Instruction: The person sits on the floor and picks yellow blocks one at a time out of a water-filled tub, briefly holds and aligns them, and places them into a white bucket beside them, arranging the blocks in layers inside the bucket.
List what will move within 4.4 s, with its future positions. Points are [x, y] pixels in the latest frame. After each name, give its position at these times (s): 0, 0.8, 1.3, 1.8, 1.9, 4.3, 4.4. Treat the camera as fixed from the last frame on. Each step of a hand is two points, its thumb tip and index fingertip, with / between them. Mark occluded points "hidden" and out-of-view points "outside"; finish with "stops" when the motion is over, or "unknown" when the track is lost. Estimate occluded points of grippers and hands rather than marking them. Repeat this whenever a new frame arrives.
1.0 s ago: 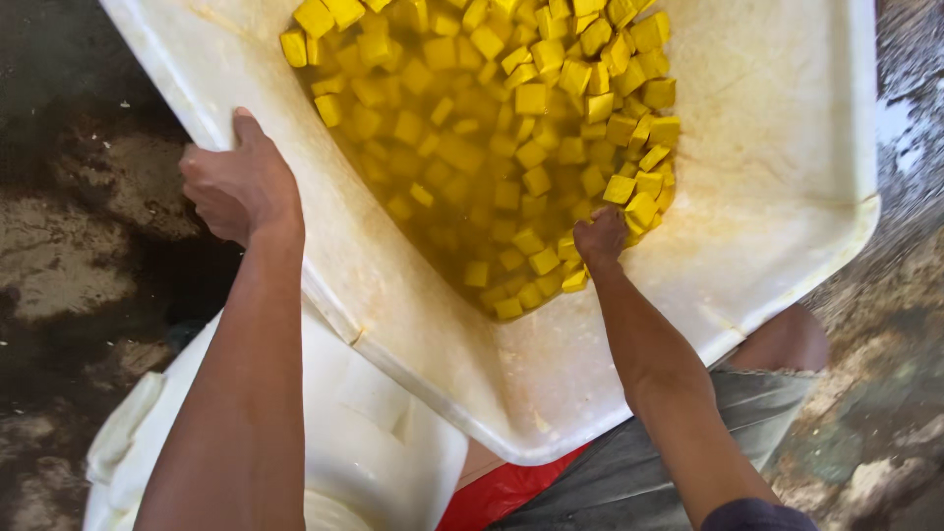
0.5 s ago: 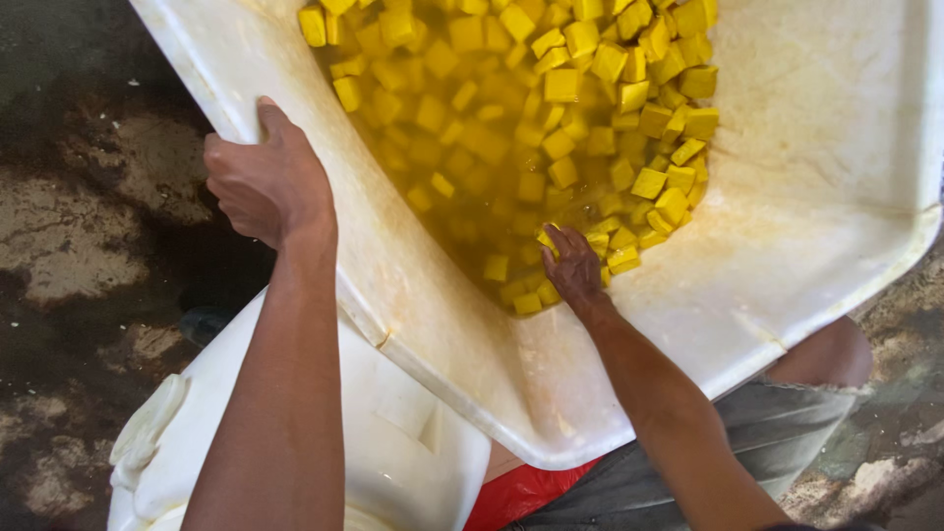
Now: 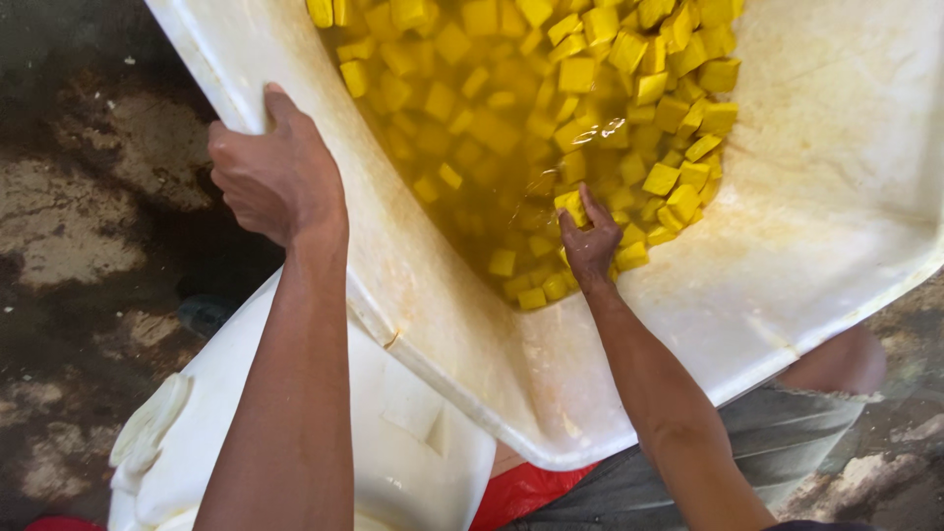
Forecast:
stack of yellow blocks: [571, 208] [557, 166] [490, 187] [571, 165] [607, 145] [321, 429] hidden
left hand: [275, 89]/[254, 123] [276, 94]/[256, 129] [276, 98]/[254, 128] [273, 102]/[251, 131] [272, 101]/[247, 133] outside unknown
right hand: [558, 197]/[584, 167] [533, 165]/[566, 117] [480, 205]/[479, 155] [549, 161]/[595, 121] [588, 152]/[613, 107] [282, 441]/[275, 338] [269, 357]/[235, 283]

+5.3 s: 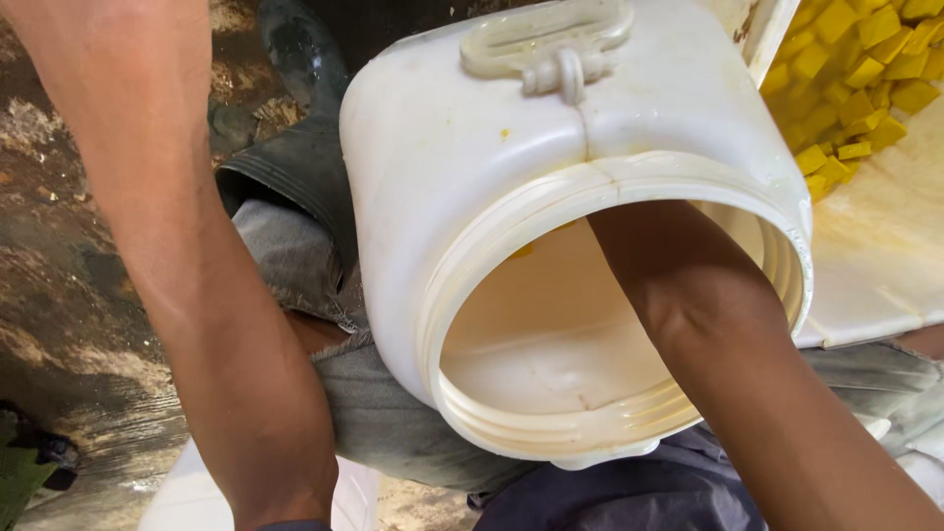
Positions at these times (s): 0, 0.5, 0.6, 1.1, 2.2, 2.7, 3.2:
right hand: [535, 105]/[540, 46] [528, 103]/[531, 61] [528, 100]/[532, 62] [490, 235]/[483, 214] [660, 195]/[666, 181] outside outside

